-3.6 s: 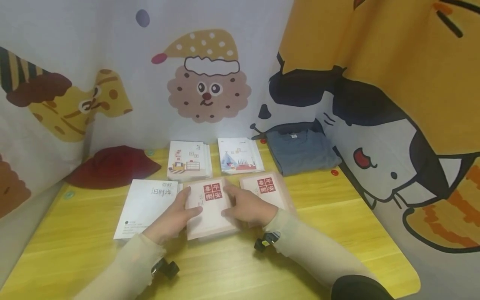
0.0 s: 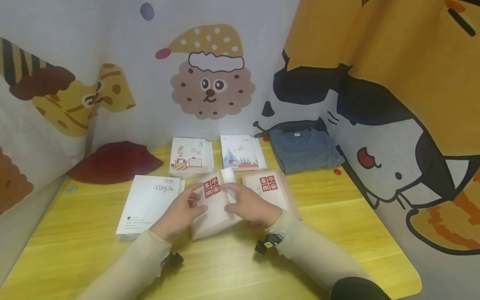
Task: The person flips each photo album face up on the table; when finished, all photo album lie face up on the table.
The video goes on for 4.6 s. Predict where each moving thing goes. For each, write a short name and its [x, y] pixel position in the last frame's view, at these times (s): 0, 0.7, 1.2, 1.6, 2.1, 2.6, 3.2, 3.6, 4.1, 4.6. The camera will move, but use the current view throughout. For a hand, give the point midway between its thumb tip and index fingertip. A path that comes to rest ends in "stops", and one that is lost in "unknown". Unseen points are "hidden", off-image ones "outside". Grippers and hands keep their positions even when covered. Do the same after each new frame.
left hand: [205, 195] [200, 200] [195, 197] [196, 195] [194, 187] [220, 190] [249, 203] [252, 202] [256, 200] [256, 198]
right hand: [222, 196] [228, 199] [226, 202] [223, 201] [240, 195] [269, 185] [283, 185] [283, 187] stops

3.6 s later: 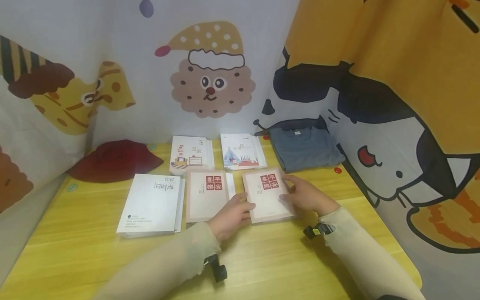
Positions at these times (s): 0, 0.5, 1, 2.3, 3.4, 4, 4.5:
left hand: [252, 201] [256, 199] [256, 197] [254, 192] [261, 182] [265, 196] [259, 197]
right hand: [283, 186] [282, 186] [283, 187] [273, 189] [267, 175] [277, 190] [283, 188]

